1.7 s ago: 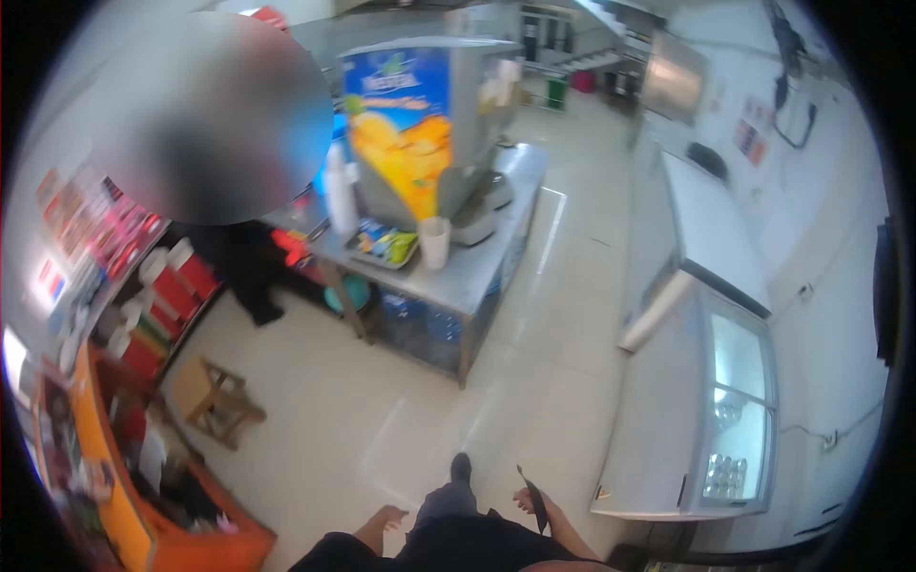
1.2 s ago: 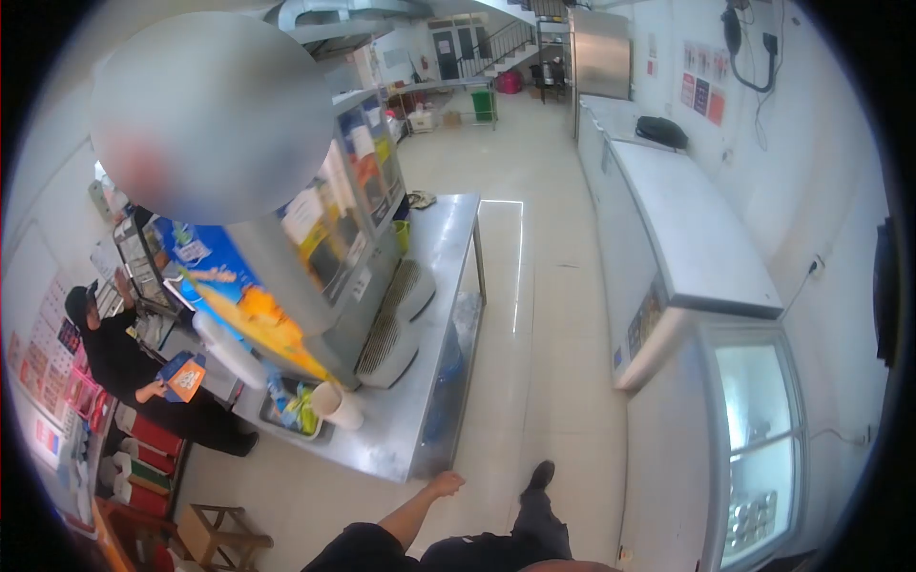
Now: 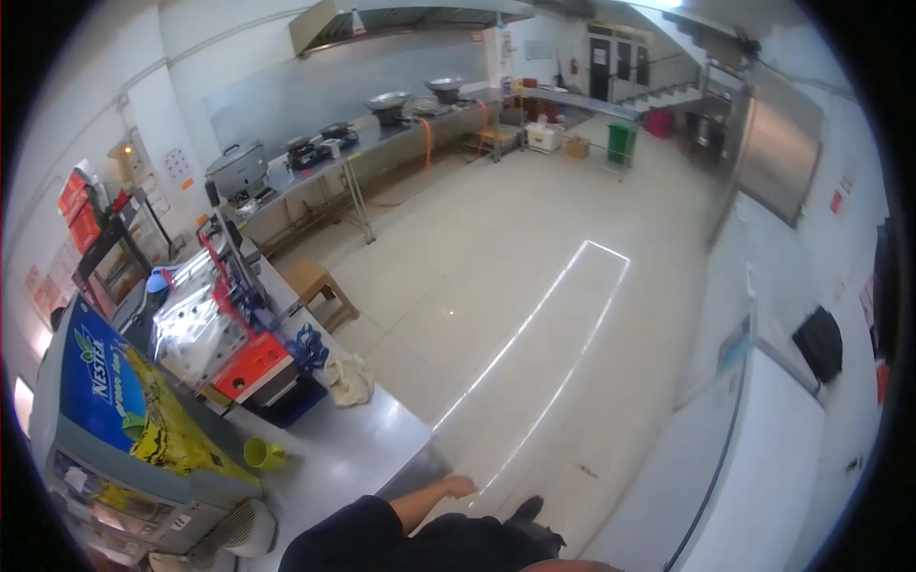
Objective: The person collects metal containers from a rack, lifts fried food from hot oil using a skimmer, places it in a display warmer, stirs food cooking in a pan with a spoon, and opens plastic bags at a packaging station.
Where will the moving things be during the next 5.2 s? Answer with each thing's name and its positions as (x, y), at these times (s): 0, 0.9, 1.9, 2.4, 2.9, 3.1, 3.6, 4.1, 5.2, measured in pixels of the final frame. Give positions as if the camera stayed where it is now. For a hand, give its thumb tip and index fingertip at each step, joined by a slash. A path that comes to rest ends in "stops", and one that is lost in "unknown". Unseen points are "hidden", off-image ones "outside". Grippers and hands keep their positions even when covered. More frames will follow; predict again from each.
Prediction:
left hand: (481, 488)/(473, 487) (557, 248)/(551, 255) (595, 177)/(593, 180) (624, 164)/(622, 168) (634, 153)/(632, 154) (657, 136)/(657, 138) (659, 145)/(658, 147) (682, 136)/(680, 137) (696, 133)/(696, 135)
right hand: (566, 565)/(567, 565) (639, 322)/(640, 327) (657, 222)/(658, 223) (673, 198)/(673, 200) (674, 161)/(674, 163) (685, 187)/(687, 189) (695, 141)/(696, 143) (703, 162)/(704, 164) (719, 126)/(719, 126)

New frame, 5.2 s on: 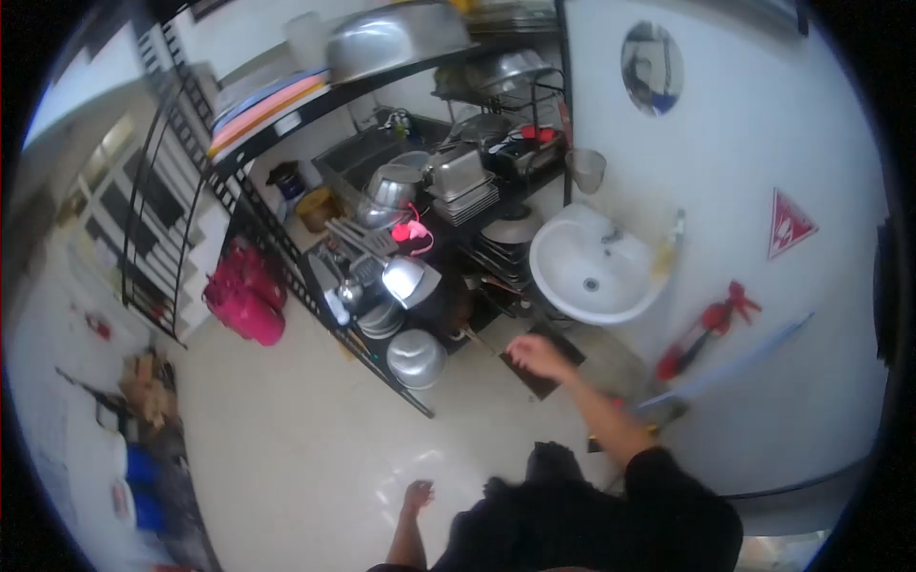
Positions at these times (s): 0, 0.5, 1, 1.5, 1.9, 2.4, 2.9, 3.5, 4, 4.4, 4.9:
rectangular steel lid: hidden hidden (474, 135) (437, 147) (378, 171) outside hidden hidden hidden hidden hidden
left hand: (428, 483)/(432, 484) (450, 454)/(449, 452) (467, 419)/(468, 419) (448, 398)/(449, 404) (465, 454)/(465, 455) outside unknown
right hand: (514, 351)/(510, 353) (488, 133)/(482, 128) (484, 125)/(480, 121) (449, 111)/(438, 104) (420, 165)/(407, 162) outside unknown

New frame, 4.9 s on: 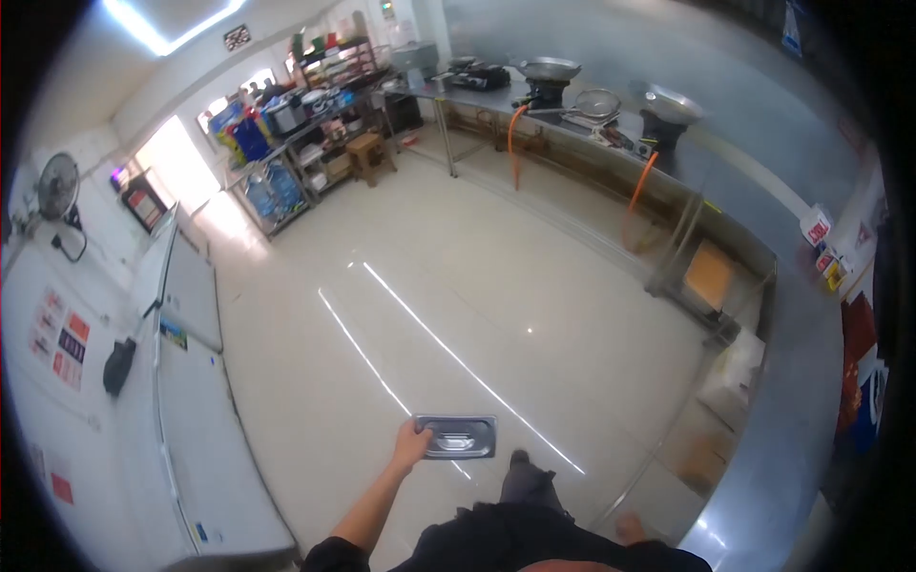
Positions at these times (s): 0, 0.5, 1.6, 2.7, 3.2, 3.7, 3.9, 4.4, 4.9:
rectangular steel lid: (455, 438) (438, 318) (444, 165) (477, 98) stops
small wire mesh skimmer: hidden (596, 105) (596, 105) (595, 105) (581, 83) (561, 57) (552, 47) (539, 45) (532, 60)
left hand: (430, 432)/(430, 424) (418, 320)/(417, 319) (434, 166)/(434, 166) (468, 98)/(469, 98) (473, 93)/(475, 96) unknown
right hand: (617, 528)/(618, 526) (552, 293)/(556, 298) (513, 174)/(514, 177) (580, 115)/(588, 112) (561, 95)/(569, 97) unknown

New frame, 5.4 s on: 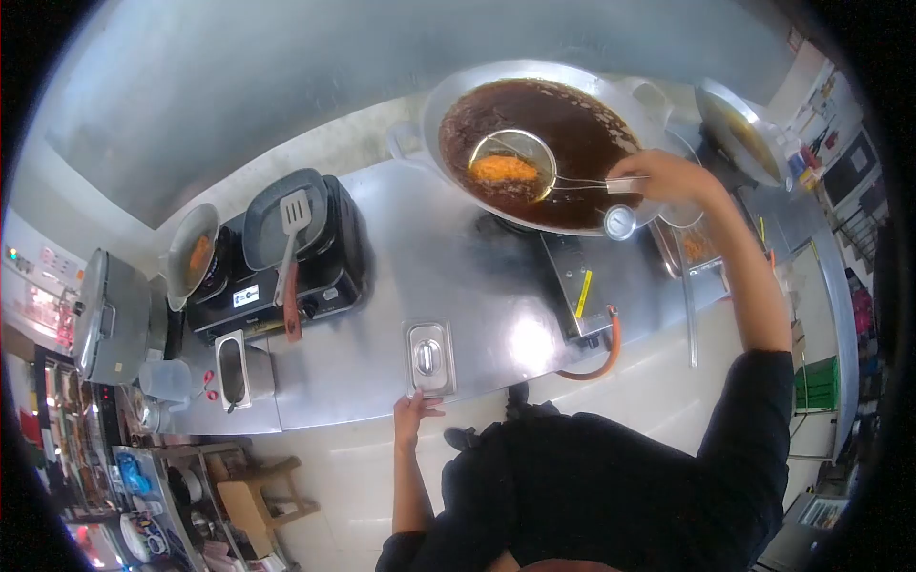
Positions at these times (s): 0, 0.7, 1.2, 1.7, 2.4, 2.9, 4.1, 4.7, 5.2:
small wire mesh skimmer: (512, 167) (531, 175) (538, 174) (542, 174) (717, 160) (710, 188) (727, 181) (718, 183) (707, 186)
orange breaded fried food piece: (504, 169) (521, 188) (523, 188) (522, 181) (710, 159) (691, 203) stops
left hand: (420, 390)/(430, 397) (421, 390)/(431, 396) (421, 389)/(429, 397) (421, 390)/(430, 398) (425, 382)/(433, 402) (443, 389)/(436, 422) (593, 337)/(608, 340) (593, 341)/(599, 350) (599, 357)/(600, 358)
right hand: (633, 185)/(616, 179) (662, 211)/(643, 201) (665, 213)/(649, 203) (665, 210)/(647, 197) (760, 208)/(756, 200) (734, 233)/(735, 231) (743, 262)/(743, 239) (740, 255)/(738, 234) (728, 258)/(727, 235)

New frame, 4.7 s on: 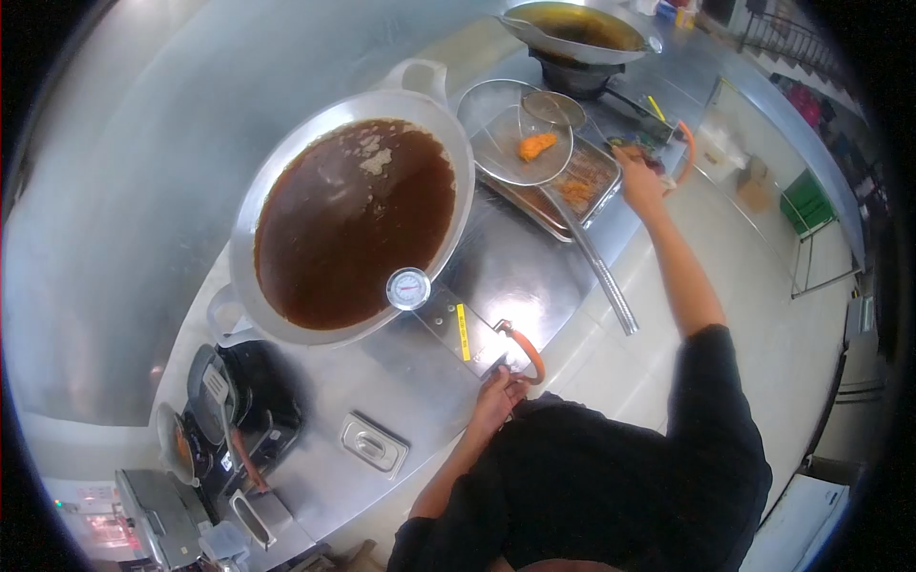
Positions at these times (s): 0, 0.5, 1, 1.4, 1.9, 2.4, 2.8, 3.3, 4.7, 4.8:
small wire mesh skimmer: (554, 110) (543, 123) (536, 131) (532, 132) (532, 161) (533, 160) (534, 162) (543, 154) (544, 126) (556, 125)
left hand: (500, 369)/(513, 371) (511, 384)/(520, 377) (511, 387)/(522, 377) stops
right hand: (631, 172)/(616, 148) (619, 182)/(604, 157) (611, 186)/(593, 167) (612, 193)/(595, 164) (613, 219)/(605, 190) (609, 231)/(606, 197) (608, 230)/(605, 195) (610, 225)/(608, 199) (621, 199)/(618, 175) (622, 198)/(618, 173)

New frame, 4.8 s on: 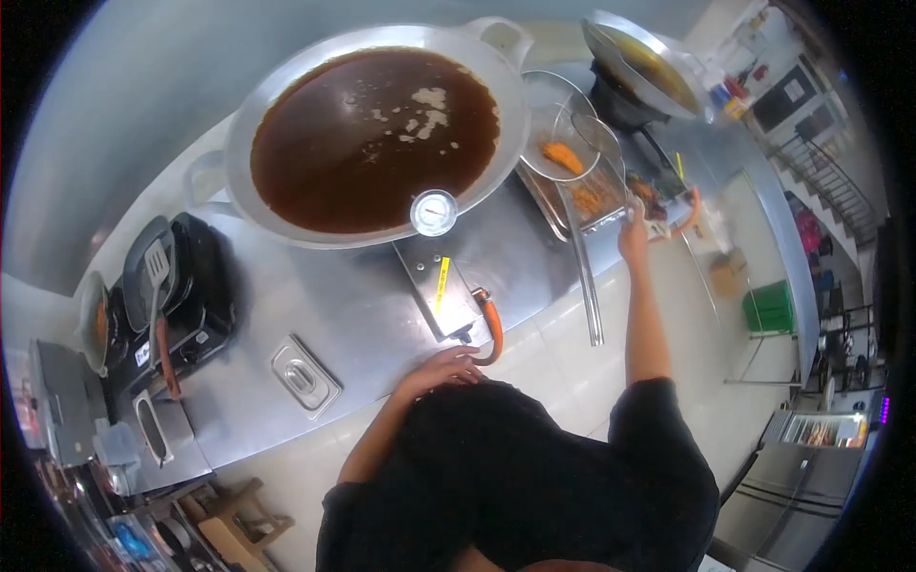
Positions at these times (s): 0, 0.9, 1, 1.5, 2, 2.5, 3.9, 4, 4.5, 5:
small wire mesh skimmer: (597, 136) (578, 133) (585, 121) (582, 131) (580, 131) (581, 132) (582, 130) (583, 130) (578, 132) (577, 148)
right hand: (627, 223)/(633, 201) (619, 217)/(617, 185) (618, 215)/(616, 184) (613, 214)/(613, 185) (608, 219)/(610, 189) (609, 218)/(610, 188) (611, 214)/(610, 186) (613, 214)/(611, 185) (613, 209)/(608, 181) (614, 222)/(604, 198)

